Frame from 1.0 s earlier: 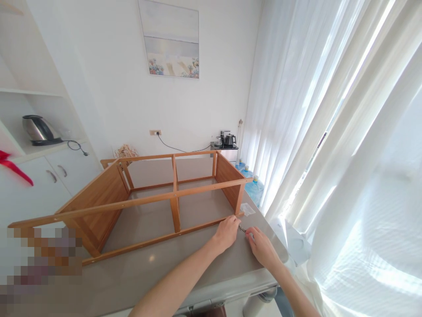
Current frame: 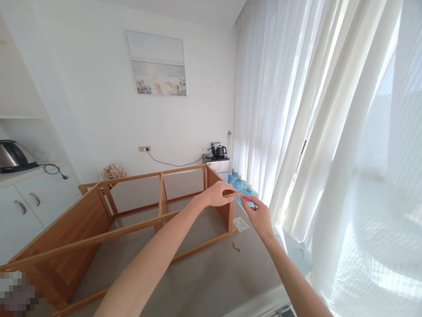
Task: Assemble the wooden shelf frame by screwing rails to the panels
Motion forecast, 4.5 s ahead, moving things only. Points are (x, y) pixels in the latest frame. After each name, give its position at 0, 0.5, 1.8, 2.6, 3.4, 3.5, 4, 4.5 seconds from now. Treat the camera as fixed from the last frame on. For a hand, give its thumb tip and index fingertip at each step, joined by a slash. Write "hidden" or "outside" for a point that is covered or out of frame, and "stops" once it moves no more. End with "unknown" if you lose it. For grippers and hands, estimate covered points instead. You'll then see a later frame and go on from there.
small metal hex key: (254, 207) (247, 207) (246, 204) (245, 204) (252, 206) (252, 207) (243, 200) (240, 199)

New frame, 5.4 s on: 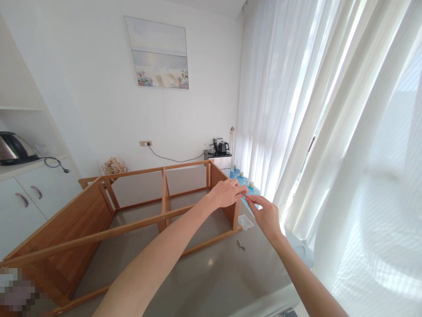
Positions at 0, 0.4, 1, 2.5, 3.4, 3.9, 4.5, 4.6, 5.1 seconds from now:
small metal hex key: (247, 196) (245, 198) (242, 195) (238, 197) (243, 194) (243, 195) (239, 198) (238, 199) (244, 198)
left hand: (244, 194)/(245, 194) (237, 190)/(243, 189) (236, 187)/(242, 190) (235, 187)/(241, 190) (239, 189)/(242, 191) stops

